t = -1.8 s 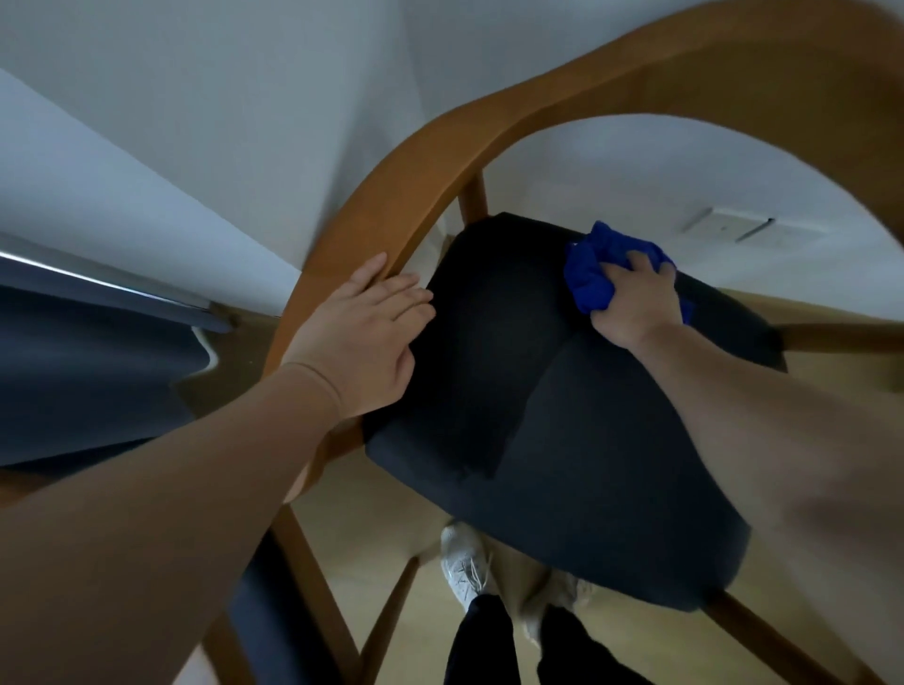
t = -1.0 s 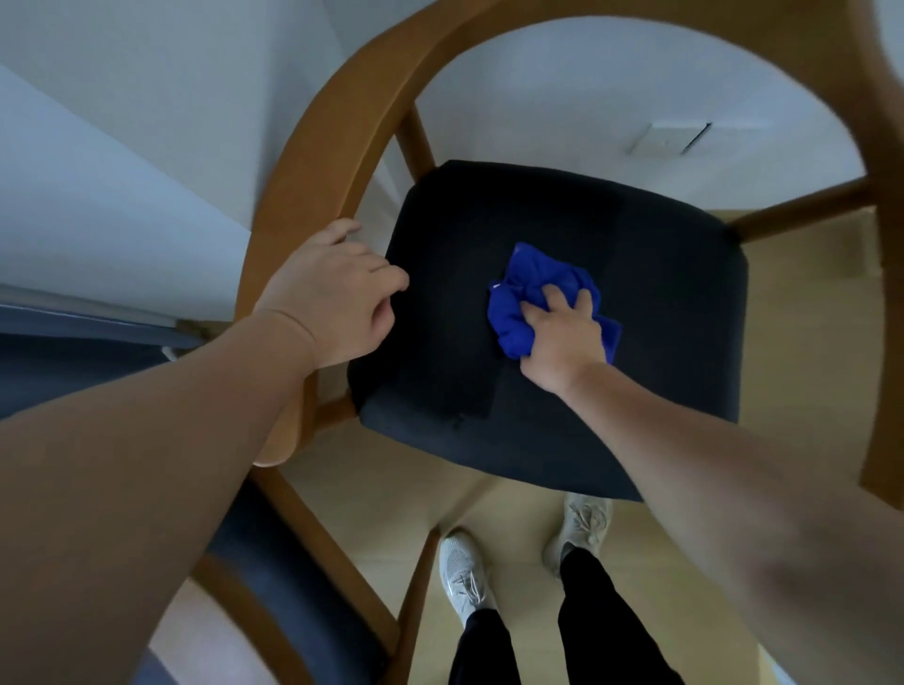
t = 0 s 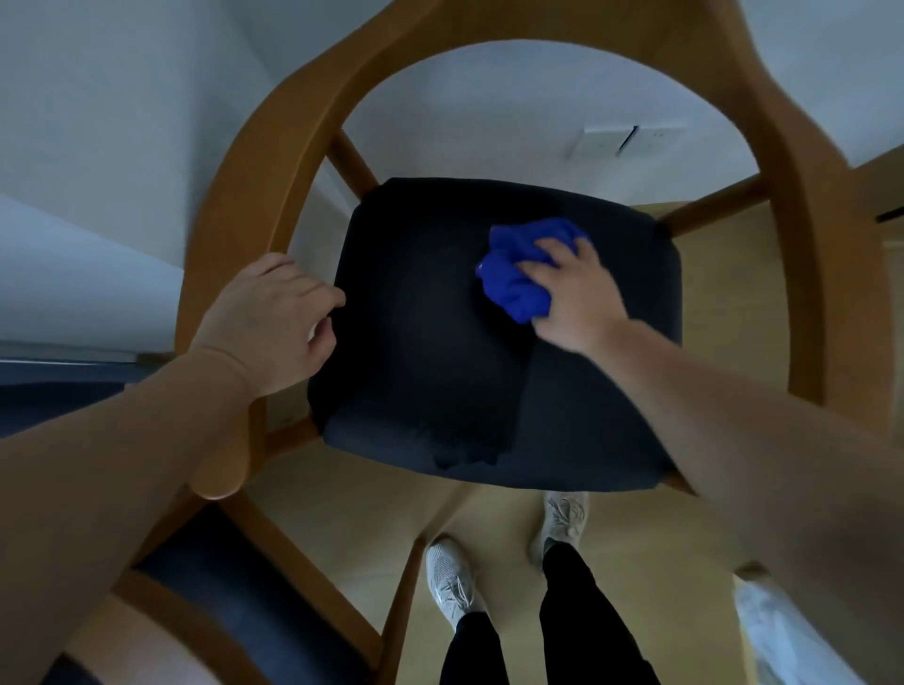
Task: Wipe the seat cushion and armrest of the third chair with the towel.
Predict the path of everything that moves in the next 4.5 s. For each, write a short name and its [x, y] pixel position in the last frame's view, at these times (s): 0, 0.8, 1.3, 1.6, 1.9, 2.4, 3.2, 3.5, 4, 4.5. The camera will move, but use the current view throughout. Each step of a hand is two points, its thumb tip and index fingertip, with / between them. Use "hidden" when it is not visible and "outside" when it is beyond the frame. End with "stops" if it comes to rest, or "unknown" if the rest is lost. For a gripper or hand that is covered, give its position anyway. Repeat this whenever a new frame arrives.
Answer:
blue towel: [531, 266] [567, 216] [561, 314] [544, 411] [537, 450] [604, 236] [621, 251] [621, 322] [603, 441] [650, 290]
right hand: [535, 314]/[522, 271] [548, 264]/[543, 216] [536, 368]/[539, 311] [517, 466]/[523, 401] [518, 506]/[514, 444] [592, 291]/[591, 240] [597, 301]/[610, 257] [592, 372]/[606, 324] [575, 495]/[585, 439] [642, 328]/[641, 294]

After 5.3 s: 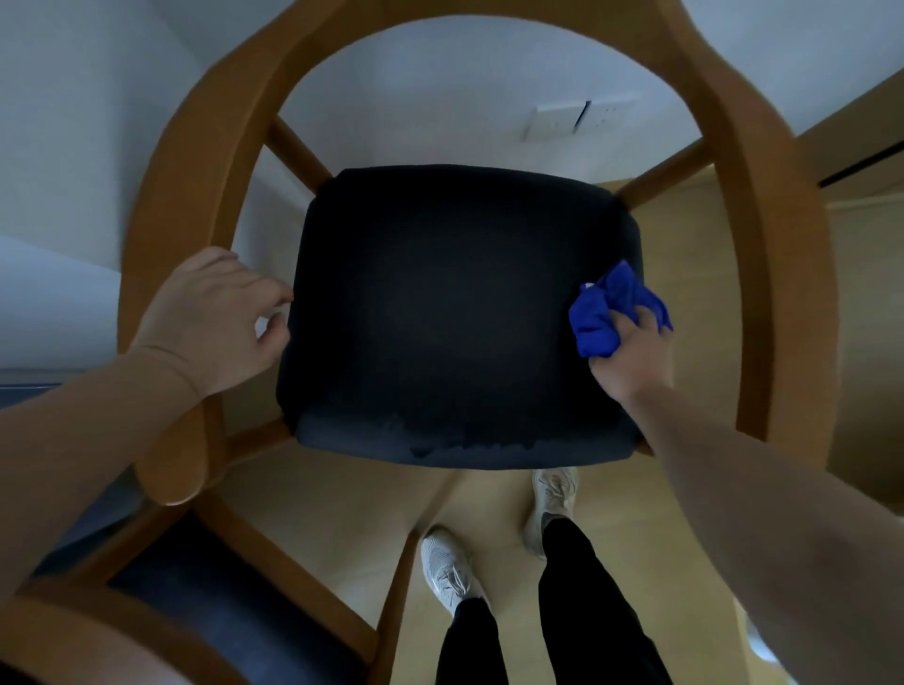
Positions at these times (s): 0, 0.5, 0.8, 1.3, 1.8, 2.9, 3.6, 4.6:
blue towel: [616, 311] [608, 407] [609, 407] [547, 432] [371, 430] [542, 472] hidden outside
left hand: [284, 304]/[275, 294] [284, 329]/[279, 323] [255, 447]/[262, 450] [244, 446]/[237, 462] [239, 453]/[232, 468] [271, 525]/[285, 525] unknown
right hand: [591, 355]/[604, 318] [573, 454]/[600, 406] [573, 455]/[603, 405] [497, 452]/[544, 428] [319, 469]/[356, 416] [560, 527]/[517, 485] unknown

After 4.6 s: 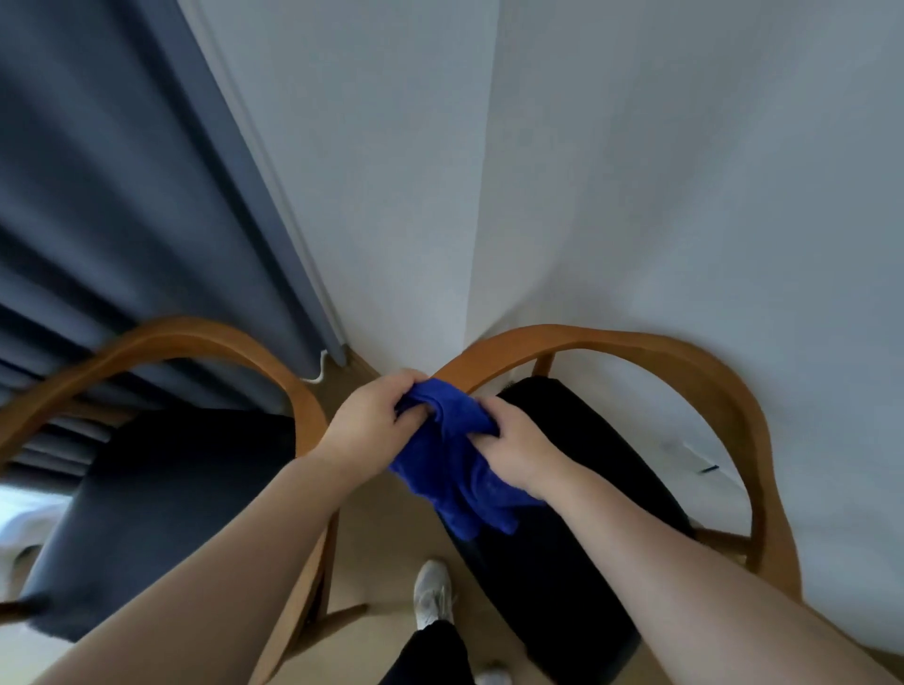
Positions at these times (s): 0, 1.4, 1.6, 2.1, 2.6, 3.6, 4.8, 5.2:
blue towel: [456, 455] [426, 402] [433, 396] [474, 381] [517, 359] [630, 343] [754, 454] [762, 500]
left hand: [427, 403]/[439, 388] [357, 413]/[380, 406] [367, 404]/[388, 400] [393, 398]/[412, 393] [437, 383]/[455, 379] [528, 382]/[549, 382] [623, 449]/[641, 450] [625, 470]/[643, 471]
right hand: [468, 429]/[450, 419] [405, 444]/[398, 398] [444, 427]/[414, 399] [493, 408]/[463, 387] [538, 388]/[507, 364] [636, 377]/[618, 338] [746, 493]/[761, 444] [749, 529]/[769, 484]

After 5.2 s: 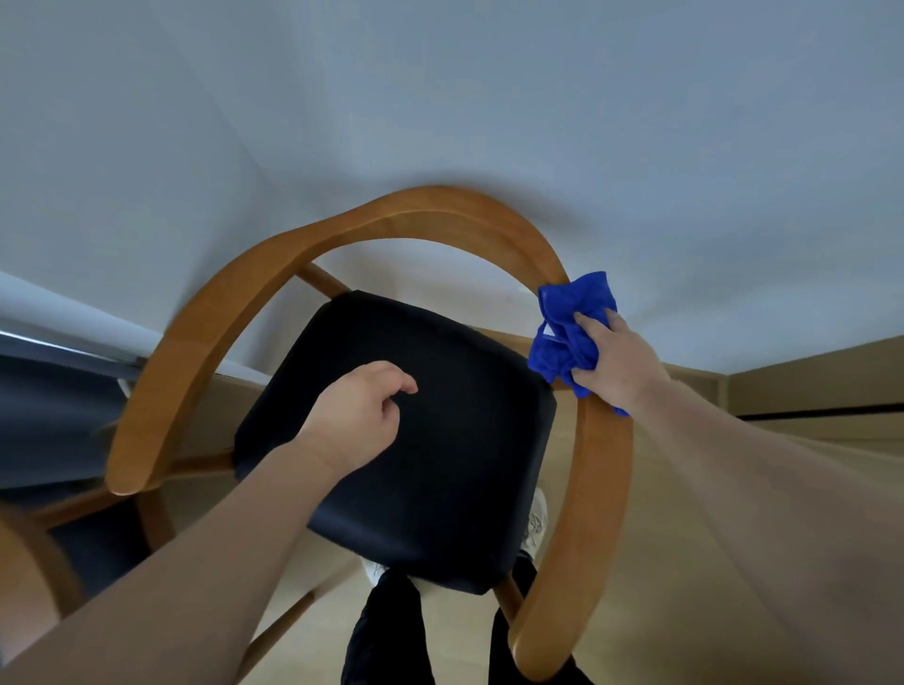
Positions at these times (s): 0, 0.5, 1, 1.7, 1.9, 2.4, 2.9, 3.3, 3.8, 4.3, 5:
blue towel: [575, 331] [602, 415] [606, 449] [585, 534] [567, 583] [541, 644] [486, 519] [438, 325] [369, 236] [485, 258] [514, 283]
left hand: [389, 395]/[414, 383] [372, 432]/[401, 426] [362, 508]/[395, 498] [312, 617]/[347, 601] [270, 635]/[306, 618] [192, 644]/[231, 624] [183, 503]/[221, 467] [240, 365]/[244, 313] [248, 377]/[247, 325] [245, 378]/[250, 324] [245, 379]/[259, 339]
right hand: [571, 369]/[578, 309] [579, 451]/[610, 396] [559, 453]/[621, 426] [544, 546]/[603, 501] [522, 591]/[586, 546] [502, 676]/[554, 615] [479, 572]/[490, 494] [448, 371]/[428, 315] [381, 270]/[338, 239] [499, 299]/[466, 265] [514, 322]/[483, 284]

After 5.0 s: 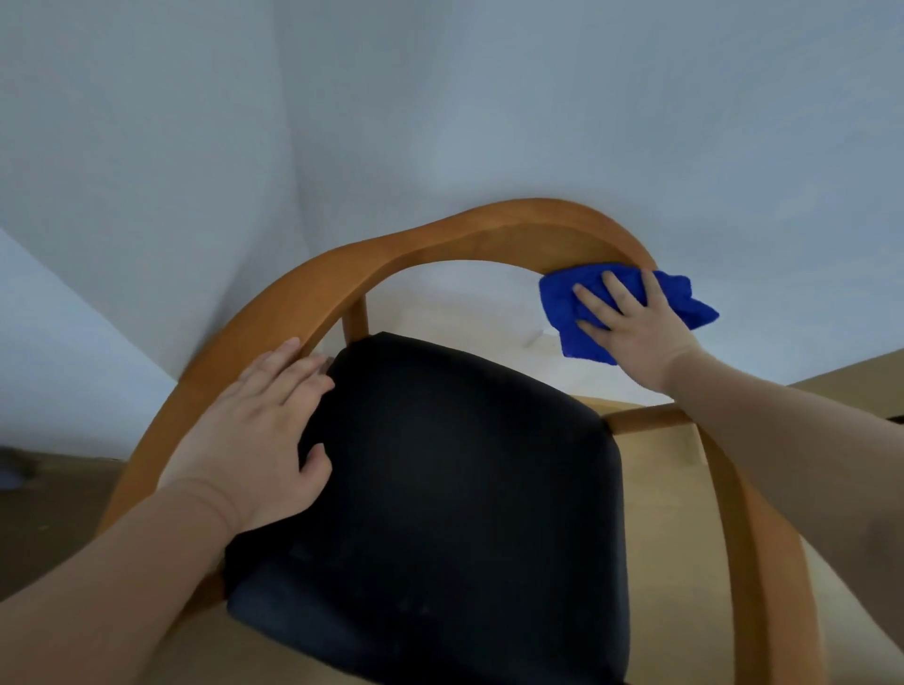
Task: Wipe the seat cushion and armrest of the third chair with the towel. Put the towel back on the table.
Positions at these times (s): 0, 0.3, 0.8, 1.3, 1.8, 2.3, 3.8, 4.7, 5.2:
blue towel: [616, 309] [514, 263] [674, 369] [648, 433] hidden hidden hidden hidden hidden
left hand: [325, 442]/[325, 384] [325, 448]/[325, 390] [326, 445]/[324, 379] [330, 474]/[349, 404] unknown
right hand: [617, 353]/[575, 313] [529, 300]/[478, 275] [676, 409]/[633, 370] [657, 482]/[598, 420] unknown

